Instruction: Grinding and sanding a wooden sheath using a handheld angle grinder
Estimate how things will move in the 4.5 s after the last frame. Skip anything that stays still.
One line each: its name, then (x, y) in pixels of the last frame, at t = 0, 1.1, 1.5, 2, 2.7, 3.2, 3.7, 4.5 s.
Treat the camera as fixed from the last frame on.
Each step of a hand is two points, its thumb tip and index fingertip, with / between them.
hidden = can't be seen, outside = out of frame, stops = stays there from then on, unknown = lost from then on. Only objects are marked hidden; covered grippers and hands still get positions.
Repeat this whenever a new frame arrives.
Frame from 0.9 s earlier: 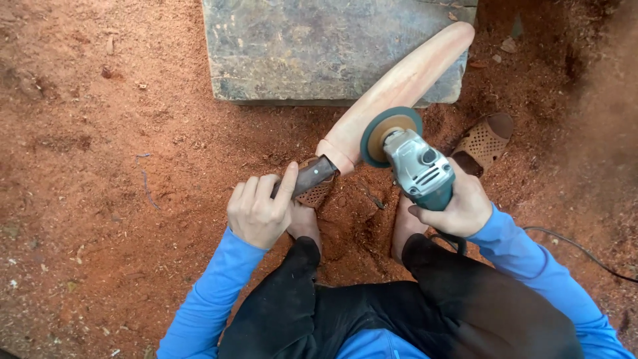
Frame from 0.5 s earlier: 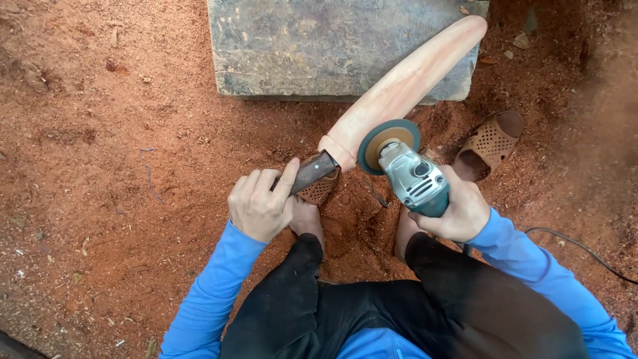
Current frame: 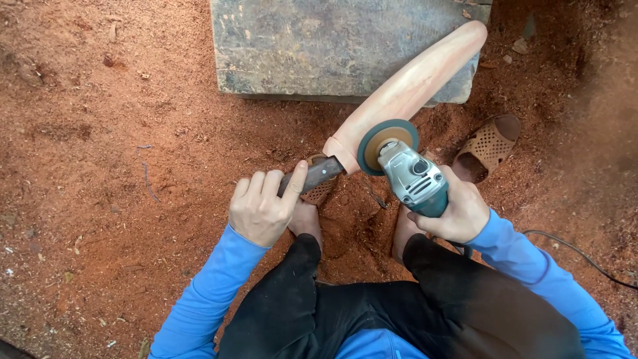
knife in wooden sheath: (383, 106) (387, 104) (388, 106) (395, 104) (357, 106) (348, 111) (355, 109) (369, 101)
teal and silver angle grinder: (409, 175) (409, 169) (399, 171) (401, 164) (419, 163) (395, 167) (394, 163) (400, 160)
left hand: (280, 179)/(303, 157) (303, 191)/(281, 178) (306, 195)/(284, 180) (303, 187)/(289, 178) (290, 196)/(288, 203) (275, 183)/(276, 207) (283, 195)/(289, 209) (304, 203)/(286, 181)
right hand: (408, 217)/(424, 177) (409, 208)/(425, 165) (407, 211)/(417, 168) (406, 206)/(419, 161) (411, 204)/(432, 166) (401, 209)/(410, 167) (400, 205)/(407, 160) (400, 206)/(416, 162)

